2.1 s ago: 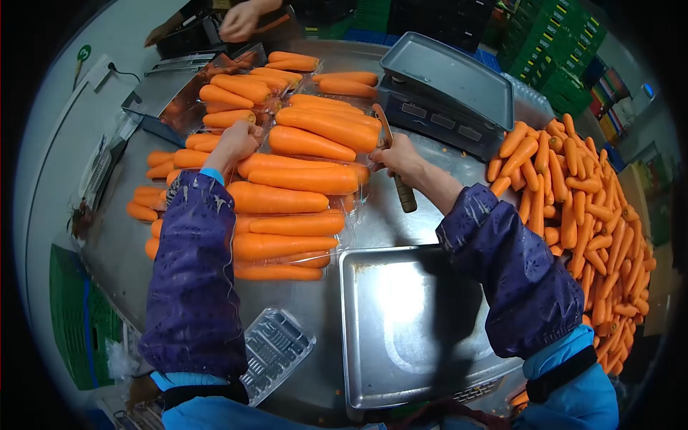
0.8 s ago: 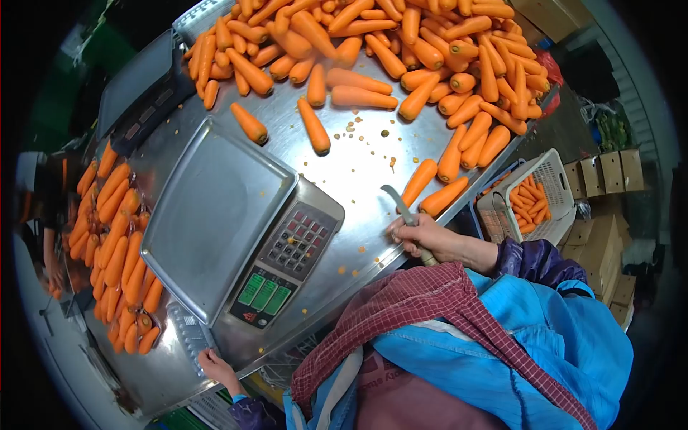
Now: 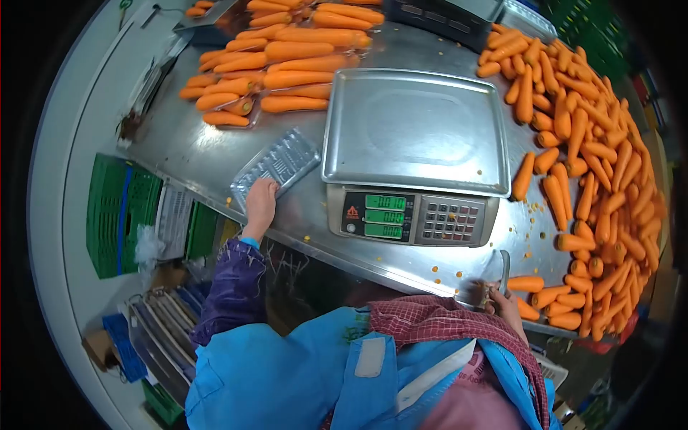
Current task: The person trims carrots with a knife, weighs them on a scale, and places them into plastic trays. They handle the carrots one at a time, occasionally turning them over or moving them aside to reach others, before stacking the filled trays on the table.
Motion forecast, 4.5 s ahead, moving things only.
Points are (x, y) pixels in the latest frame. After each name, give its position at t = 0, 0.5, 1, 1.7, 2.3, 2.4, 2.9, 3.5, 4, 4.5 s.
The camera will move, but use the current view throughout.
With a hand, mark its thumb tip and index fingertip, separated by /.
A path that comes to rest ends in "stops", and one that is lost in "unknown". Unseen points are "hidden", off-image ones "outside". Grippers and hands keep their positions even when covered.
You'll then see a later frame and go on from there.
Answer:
curved knife: (503, 282) (491, 273) (486, 270) (482, 276) (486, 271) (487, 268) (485, 269) (485, 268) (494, 299) (532, 375)
clear plastic tray: (276, 168) (276, 168) (277, 170) (278, 171) (277, 170) (277, 170) (279, 172) (277, 172) (398, 116) (481, 159)
left hand: (274, 185)/(273, 185) (279, 190)/(276, 189) (280, 193)/(277, 192) (279, 192)/(279, 193) (272, 200)/(269, 200) (272, 198)/(269, 198) (278, 200)/(271, 200) (273, 196)/(268, 196) (363, 144)/(359, 145) (497, 194)/(504, 190)
right hand: (491, 290)/(488, 286) (481, 281)/(477, 278) (471, 278)/(469, 275) (468, 282)/(463, 278) (471, 277)/(465, 279) (470, 277)/(462, 278) (471, 277)/(466, 276) (472, 276)/(465, 277) (486, 296)/(478, 303) (538, 364)/(529, 367)

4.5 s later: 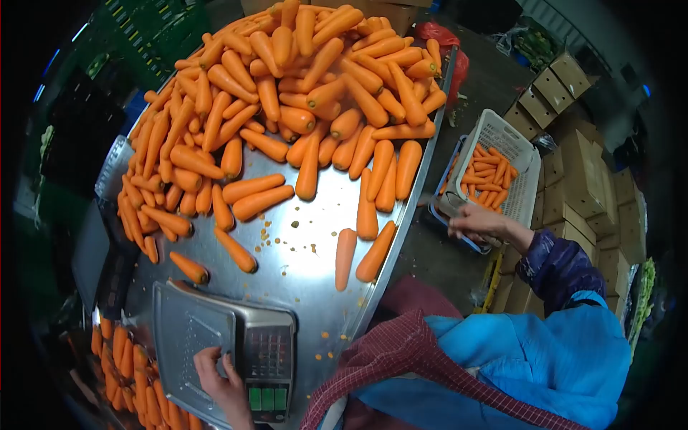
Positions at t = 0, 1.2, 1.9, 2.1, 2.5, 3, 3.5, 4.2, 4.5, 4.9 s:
curved knife: (464, 228) (398, 191) (383, 160) (412, 85) (417, 84) (423, 82) (521, 106) (411, 74) (441, 110) (438, 126)
long carrot: hidden (354, 203) (280, 244) (286, 247) (293, 238) (318, 218) (319, 228) (310, 234) (328, 231) (327, 249)
carrot: hidden hidden (380, 68) (380, 68) (380, 68) (398, 89) (503, 122) hidden hidden hidden
thick carrot: (360, 75) (360, 75) (360, 75) (360, 75) (360, 75) (360, 75) (360, 75) (375, 79) (401, 105) (404, 130)
left hand: (221, 357)/(216, 353) (317, 193)/(303, 168) (254, 242)/(276, 231) (256, 242)/(280, 236) (268, 233)/(287, 232) (300, 210)/(314, 215) (302, 221)/(316, 223) (298, 227)/(309, 229) (317, 223)/(328, 226) (316, 239)/(328, 239)
right hand: (451, 222)/(453, 232) (399, 224)/(365, 205) (362, 188)/(351, 171) (397, 99)/(397, 88) (394, 87)/(398, 68) (412, 100)/(415, 76) (507, 117)/(517, 103) (396, 90)/(396, 85) (428, 125)/(412, 106) (429, 149)/(405, 121)

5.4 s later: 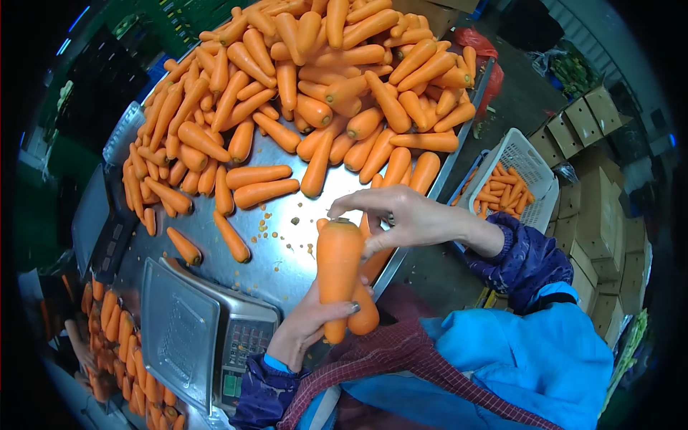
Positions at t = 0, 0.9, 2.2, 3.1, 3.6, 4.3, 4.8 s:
curved knife: (371, 215) (281, 250) (316, 235) (295, 290) (304, 303) (299, 276) (247, 158)
long carrot: (361, 306) (163, 329) (162, 339) (165, 374) (164, 339) (167, 329) (168, 342)
thick carrot: (339, 269) (186, 357) (177, 351) (175, 371) (170, 351) (157, 359) (180, 362)
left hand: (353, 306)/(357, 262) (224, 369)/(188, 328) (194, 360)/(160, 335) (157, 383)/(130, 367) (182, 355)/(154, 338) (149, 369)/(136, 363) (182, 387)/(167, 379)
right hand: (370, 251)/(337, 213) (284, 282)/(276, 273) (319, 249)/(312, 251) (303, 307)/(300, 303) (308, 315)/(303, 311) (303, 288)/(299, 283) (247, 178)/(253, 169)

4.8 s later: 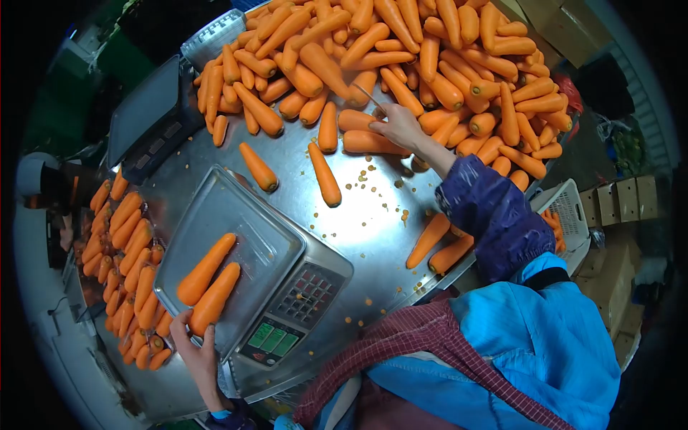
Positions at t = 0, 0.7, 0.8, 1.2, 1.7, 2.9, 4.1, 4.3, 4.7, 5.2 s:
curved knife: (376, 105) (382, 169) (374, 212) (401, 244) hidden (456, 225) (394, 264) (372, 278) (315, 225) (235, 244)
carrot: (373, 143) (341, 191) (337, 237) (365, 265) (574, 251) hidden hidden hidden hidden hidden
long tapered carrot: hidden hidden hidden hidden hidden (397, 242) (320, 274) (299, 290) (258, 241) (230, 264)
left hand: (207, 328)/(190, 314) (307, 270)/(267, 223) (347, 265)/(304, 213) (394, 295)/(363, 238) (421, 269)/(413, 242) (421, 258)/(413, 225) (266, 289)/(288, 268) (245, 319)/(249, 292) (212, 336)/(186, 329) (204, 326)/(192, 311)
right hand: (371, 124)/(377, 118) (356, 212)/(339, 172) (355, 264)/(332, 222) (396, 298)/(374, 242) (574, 233)/(580, 220) (441, 231)/(439, 216) (365, 289)/(358, 280) (341, 302)/(336, 277) (288, 249)/(287, 224) (252, 260)/(225, 248)

